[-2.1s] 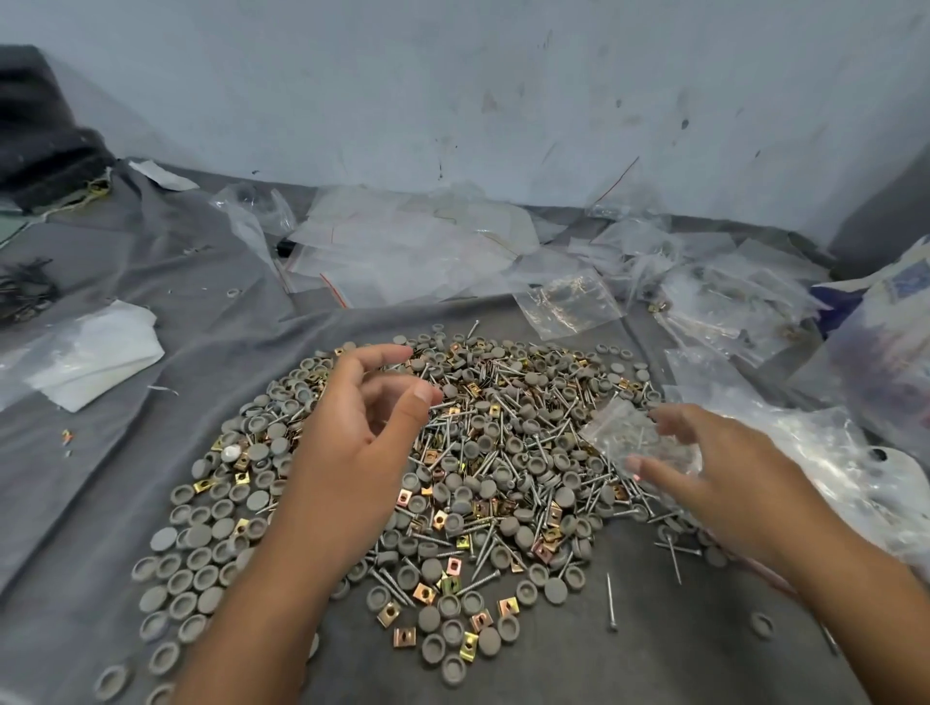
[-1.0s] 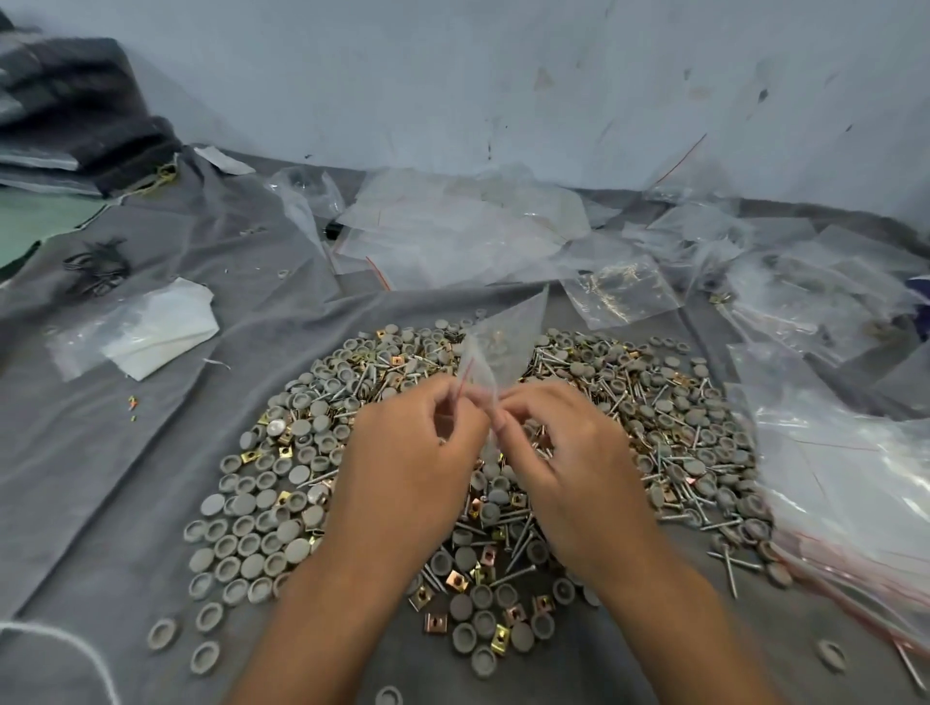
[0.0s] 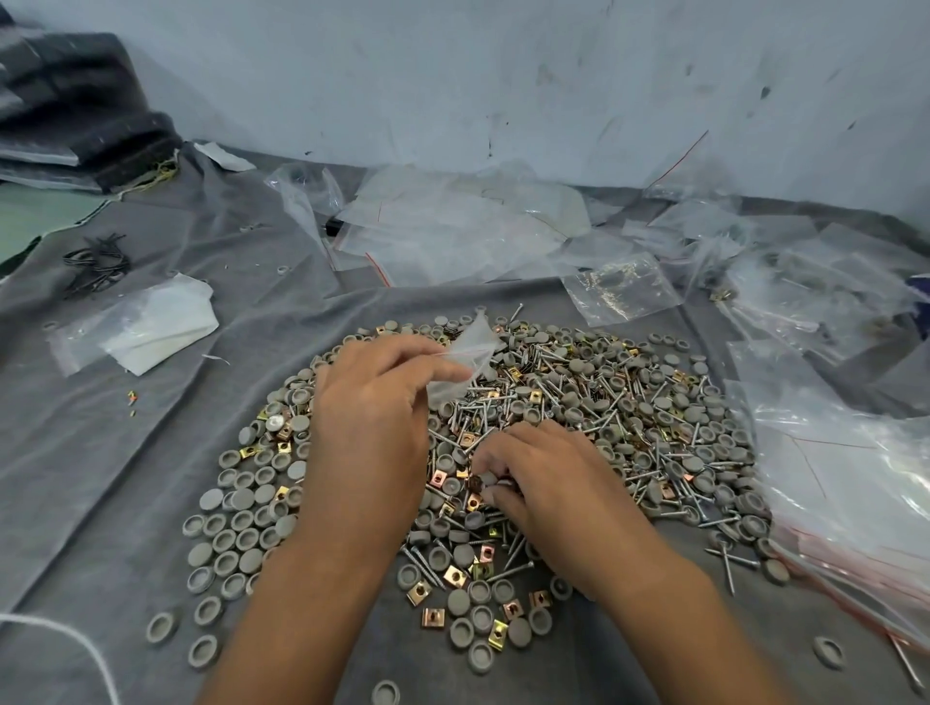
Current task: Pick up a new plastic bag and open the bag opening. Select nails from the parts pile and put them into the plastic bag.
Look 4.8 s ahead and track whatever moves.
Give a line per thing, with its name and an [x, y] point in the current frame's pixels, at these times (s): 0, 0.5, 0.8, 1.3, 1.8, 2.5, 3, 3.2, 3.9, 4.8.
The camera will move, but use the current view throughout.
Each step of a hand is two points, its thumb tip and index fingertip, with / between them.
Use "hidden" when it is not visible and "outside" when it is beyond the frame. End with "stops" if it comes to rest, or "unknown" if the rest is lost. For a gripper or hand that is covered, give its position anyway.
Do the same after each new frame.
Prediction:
small clear zip bag for nails: [464, 358] [481, 379] [469, 379] [461, 383] [469, 391] [465, 390] [465, 390] [465, 391] [468, 395] [470, 397]
left hand: [428, 376]/[459, 366] [495, 433]/[493, 377] [479, 428]/[478, 362] [461, 427]/[460, 362] [483, 432]/[477, 361] [472, 430]/[470, 359] [476, 430]/[473, 360] [474, 431]/[471, 361] [482, 436]/[475, 364] [479, 437]/[476, 364]
right hand: [476, 481]/[467, 468] [493, 412]/[498, 386] [505, 423]/[506, 402] [491, 475]/[498, 474] [514, 409]/[517, 390] [471, 478]/[473, 450] [484, 467]/[487, 451] [485, 464]/[483, 456] [517, 404]/[526, 398] [499, 466]/[499, 457]

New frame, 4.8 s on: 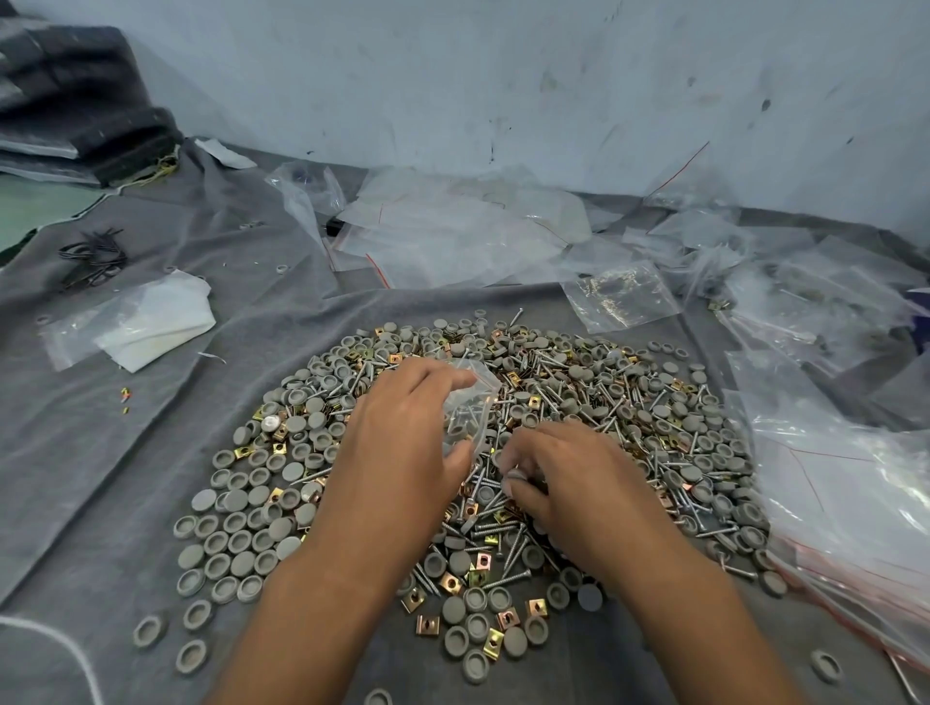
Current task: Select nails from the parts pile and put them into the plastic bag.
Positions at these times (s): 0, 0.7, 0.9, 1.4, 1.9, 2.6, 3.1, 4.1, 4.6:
left hand: [478, 442]/[476, 369] [484, 441]/[481, 370] [485, 441]/[479, 369] [491, 444]/[484, 377] [483, 436]/[483, 380] [489, 439]/[480, 367] [483, 435]/[474, 362] [485, 438]/[479, 366] [499, 440]/[486, 370]
right hand: [497, 472]/[497, 463] [504, 461]/[514, 451] [512, 445]/[522, 442] [482, 421]/[489, 402] [471, 428]/[470, 387] [515, 413]/[518, 400] [471, 522]/[478, 499] [524, 407]/[504, 386] [495, 404]/[495, 384]

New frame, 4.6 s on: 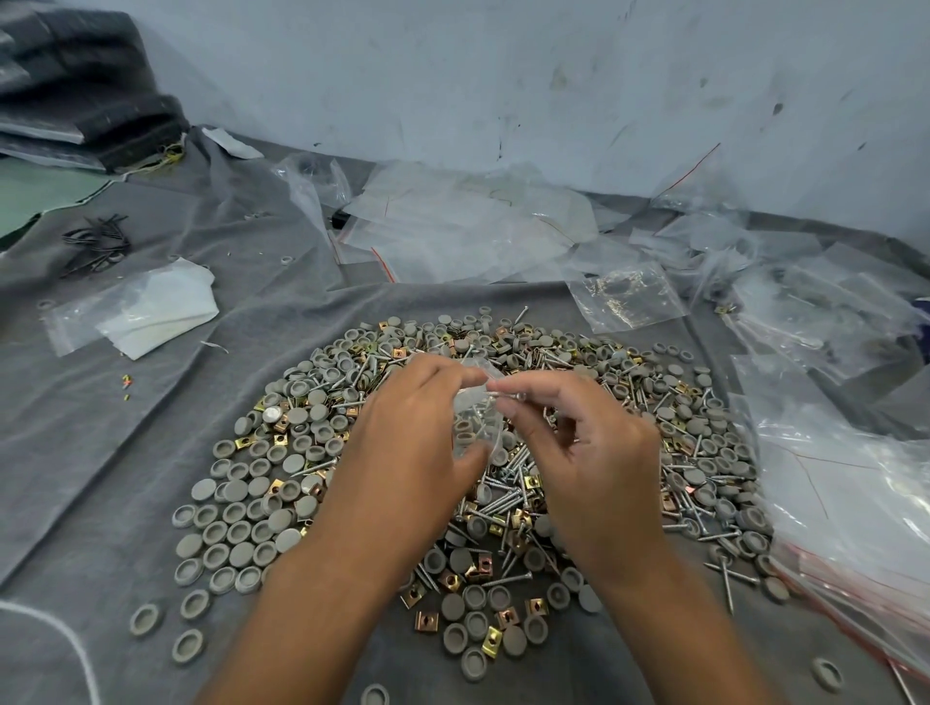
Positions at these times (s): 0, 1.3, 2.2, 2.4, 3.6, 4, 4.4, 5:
right hand: [501, 400]/[501, 380] [502, 467]/[505, 478] [514, 421]/[522, 411] [502, 502]/[500, 463] [496, 451]/[494, 449] [502, 448]/[507, 451] [486, 495]/[488, 489] [496, 408]/[490, 387]

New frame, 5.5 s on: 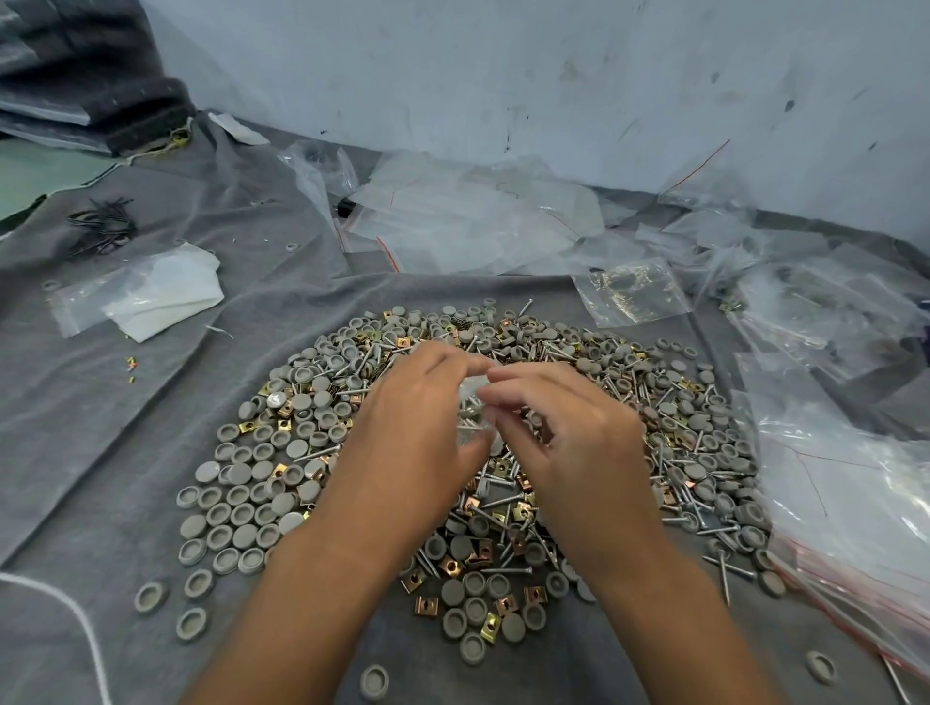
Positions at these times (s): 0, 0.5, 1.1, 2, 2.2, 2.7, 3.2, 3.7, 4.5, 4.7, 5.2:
small clear zip bag for nails: [474, 401] [445, 326] [463, 375] [466, 376] [477, 394] [476, 390] [462, 374] [477, 389] stops
left hand: [500, 425]/[497, 359] [458, 362]/[438, 285] [473, 402]/[470, 331] [478, 407]/[475, 331] [490, 421]/[489, 344] [493, 420]/[491, 344] [447, 386]/[467, 331] [478, 411]/[484, 342] [478, 412]/[485, 343] [493, 416]/[490, 349] [485, 416]/[488, 347]
right hand: [491, 405]/[484, 383] [491, 483]/[494, 479] [492, 521]/[484, 503] [502, 462]/[498, 454] [528, 390]/[523, 368] [494, 412]/[501, 407] [458, 488]/[459, 451] [486, 484]/[481, 477] [475, 451]/[482, 447] [500, 389]/[526, 376] [480, 491]/[476, 461]

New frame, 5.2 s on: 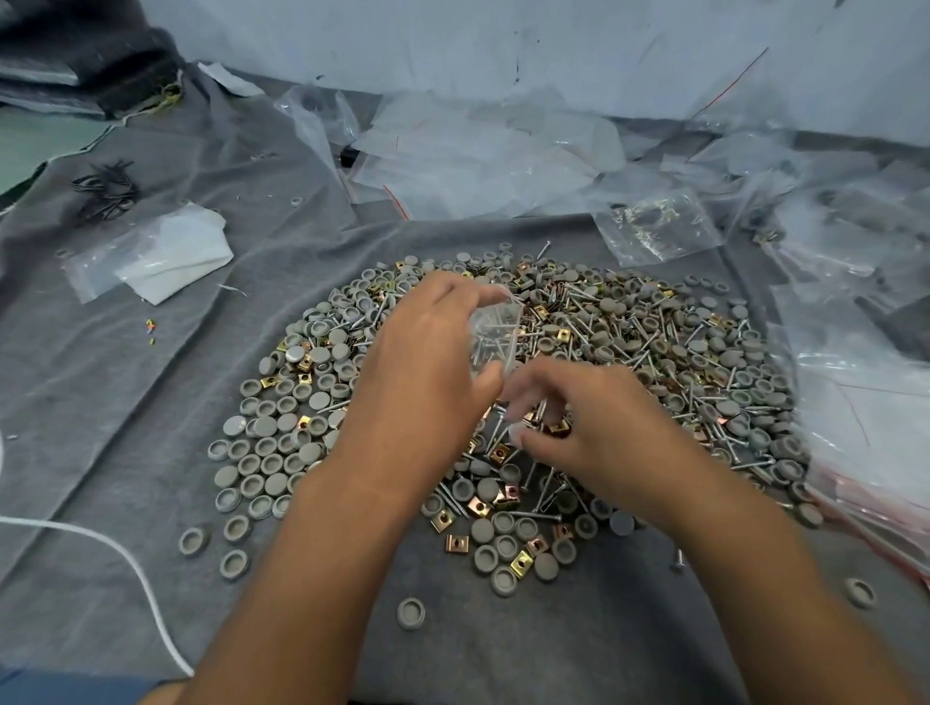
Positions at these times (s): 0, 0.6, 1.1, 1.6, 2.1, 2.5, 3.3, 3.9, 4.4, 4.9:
left hand: [507, 358]/[507, 285] [499, 352]/[501, 279] [492, 349]/[489, 275] [499, 349]/[494, 274] [514, 357]/[510, 282] [509, 355]/[505, 284] [499, 352]/[500, 281] [503, 349]/[502, 279] [517, 361]/[510, 284] [521, 327]/[527, 272]
right hand: [505, 433]/[500, 404] [492, 455]/[495, 417] [467, 440]/[477, 440] [499, 389]/[508, 403] [540, 307]/[565, 301] [521, 341]/[528, 336] [511, 452]/[509, 453] [500, 454]/[517, 453] [537, 314]/[567, 300] [557, 318]/[533, 301]

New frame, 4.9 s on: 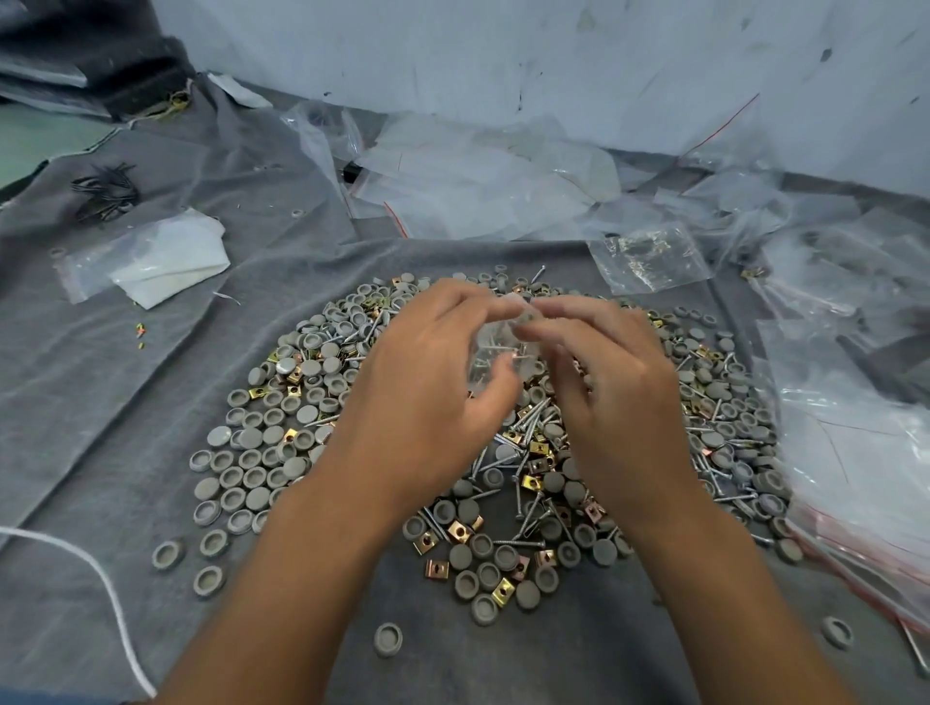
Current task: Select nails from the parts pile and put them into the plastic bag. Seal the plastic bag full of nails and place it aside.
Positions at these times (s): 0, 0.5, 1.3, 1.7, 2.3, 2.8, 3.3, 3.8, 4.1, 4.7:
small clear zip bag for nails: [501, 349] [525, 388] [519, 383] [545, 386] [561, 384] [558, 384] [684, 302] [841, 271] stops
empty clear zip bag: hidden hidden hidden hidden hidden hidden hidden [877, 477] [877, 477] [893, 399]
left hand: [512, 351]/[521, 297] [538, 335]/[509, 257] [543, 343]/[500, 284] [547, 333]/[493, 277] [530, 332]/[478, 282] [545, 328]/[489, 270] [501, 287]/[464, 250] [412, 265]/[419, 254] [422, 273]/[433, 261] [485, 296]/[486, 284]
right hand: [548, 344]/[526, 326] [595, 326]/[606, 303] [556, 342]/[589, 278] [584, 332]/[622, 281] [600, 322]/[637, 284] [580, 332]/[638, 262] [741, 202]/[774, 178] [845, 363]/[847, 345] [855, 548]/[844, 501] outside

